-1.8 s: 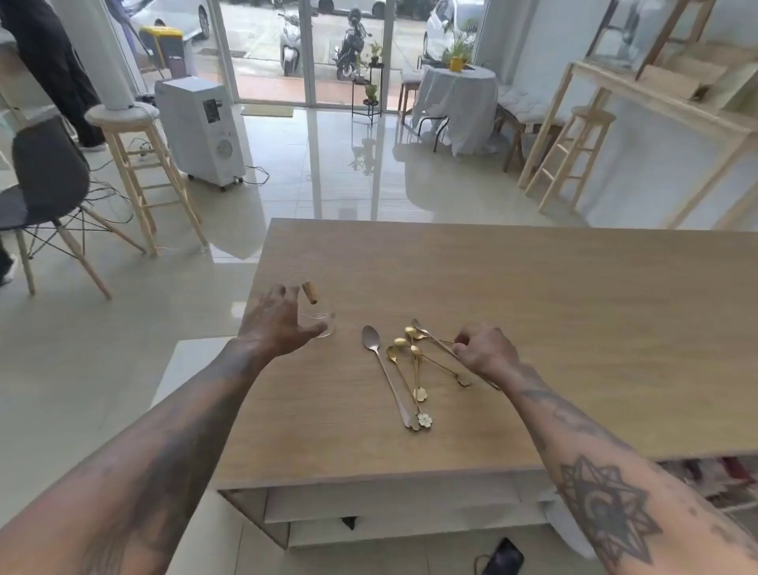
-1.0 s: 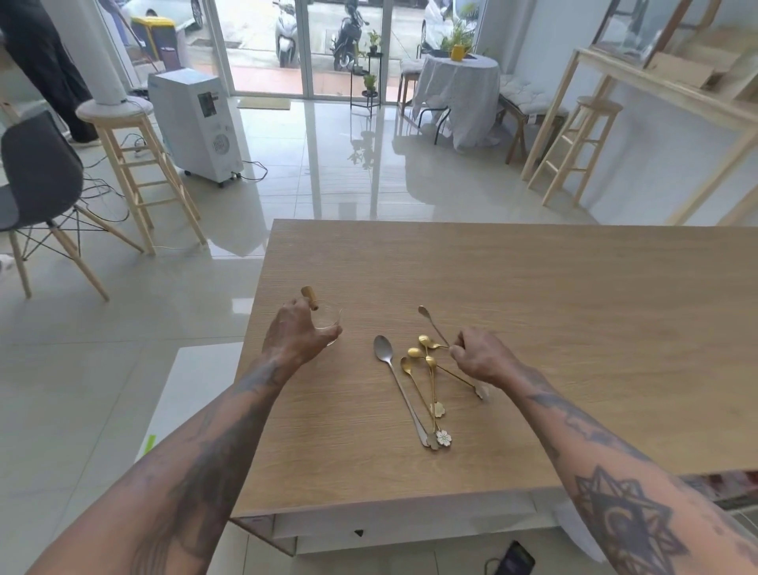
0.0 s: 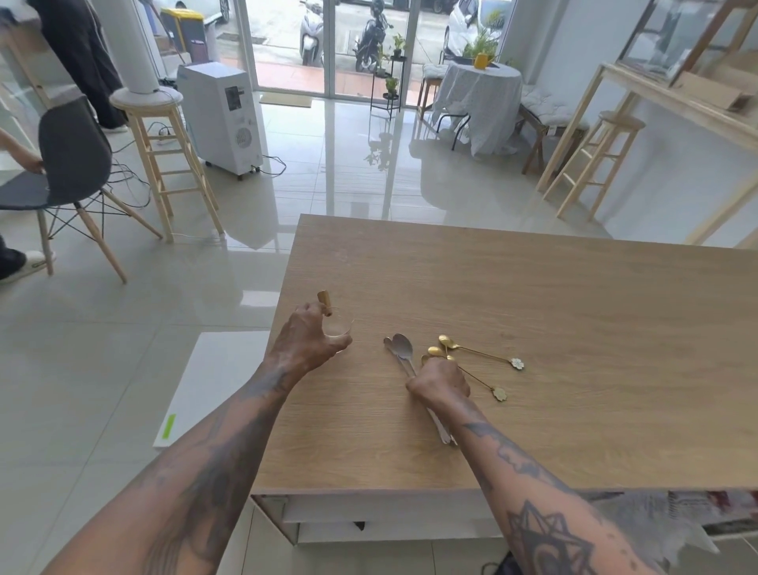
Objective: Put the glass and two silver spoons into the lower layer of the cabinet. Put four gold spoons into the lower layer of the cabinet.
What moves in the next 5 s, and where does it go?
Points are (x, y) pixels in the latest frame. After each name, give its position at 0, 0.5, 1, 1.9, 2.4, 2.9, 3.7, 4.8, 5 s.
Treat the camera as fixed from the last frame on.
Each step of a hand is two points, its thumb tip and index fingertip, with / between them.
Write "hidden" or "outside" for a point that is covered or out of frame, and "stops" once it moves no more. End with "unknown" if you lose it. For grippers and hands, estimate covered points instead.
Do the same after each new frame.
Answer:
small glass with wooden handle: (335, 326) (326, 337) (344, 415) outside (330, 452) (326, 455) hidden hidden hidden
slim silver spoon: (412, 383) (410, 376) (484, 461) outside (359, 473) (364, 482) stops
large silver spoon: (418, 382) (414, 377) (474, 434) outside (364, 463) (366, 464) (382, 488) stops
gold flower-handled spoon: (448, 407) (448, 407) (448, 407) (448, 407) (448, 407) (448, 407) (448, 407) (452, 404) (435, 397)
left hand: (352, 337)/(328, 312) (344, 351)/(320, 322) (375, 438)/(332, 381) outside/(327, 561) (337, 466)/(326, 441) (328, 472)/(314, 439) (405, 511)/(402, 510) (472, 388)/(451, 393) (455, 389)/(448, 387)
right hand: (418, 378)/(424, 375) (411, 368)/(411, 377) (467, 420)/(456, 422) outside (361, 460)/(365, 464) (373, 454)/(378, 465) (583, 504)/(614, 552) (492, 377)/(486, 376) (485, 377)/(485, 380)

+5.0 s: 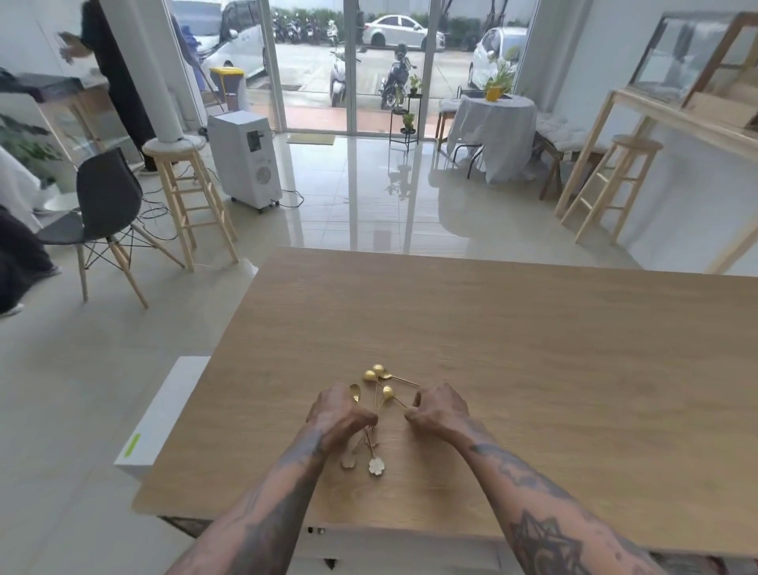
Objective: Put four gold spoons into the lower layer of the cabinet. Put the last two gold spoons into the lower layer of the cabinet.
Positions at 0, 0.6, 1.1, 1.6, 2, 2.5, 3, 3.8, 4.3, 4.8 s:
gold flower-handled spoon: (352, 427) (357, 436) (309, 378) (252, 410) outside outside (327, 520) (331, 515) stops
gold flower-handled spoon: (380, 430) (362, 432) (315, 379) (264, 407) outside outside (330, 521) (342, 518) stops
gold flower-handled spoon: (402, 402) (399, 403) (374, 366) (339, 386) outside outside (361, 508) (363, 503) stops
left hand: (374, 419)/(361, 417) (372, 411)/(362, 422) (325, 361)/(311, 379) (269, 385)/(258, 407) outside outside (332, 508)/(323, 523) (302, 540)/(296, 560) (298, 511)/(287, 538) (374, 396)/(368, 402)
right hand: (409, 408)/(413, 411) (411, 417)/(414, 427) (385, 387)/(388, 398) (354, 415)/(351, 434) outside outside (365, 521)/(360, 536) (403, 550)/(410, 568) (504, 529)/(511, 571) (430, 393)/(425, 391)

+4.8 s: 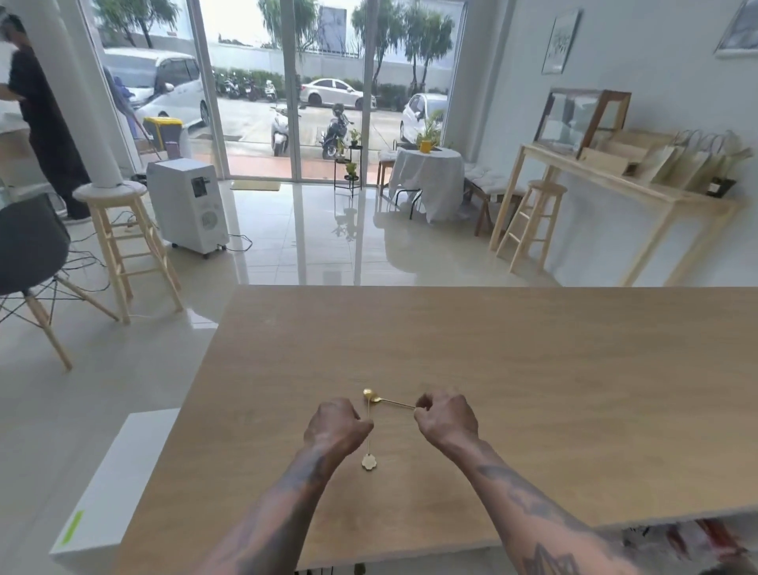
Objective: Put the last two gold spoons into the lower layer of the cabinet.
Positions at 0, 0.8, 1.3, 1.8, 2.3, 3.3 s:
gold flower-handled spoon: (368, 428) (357, 421) (376, 472) outside outside (319, 550)
gold flower-handled spoon: (404, 405) (412, 405) (485, 442) outside outside (348, 552)
left hand: (368, 418)/(361, 426) (355, 414)/(354, 431) (378, 489)/(381, 517) outside outside (315, 550)/(310, 558)
right hand: (421, 408)/(415, 408) (413, 404)/(417, 416) (509, 466)/(531, 516) outside outside (353, 561)/(350, 565)

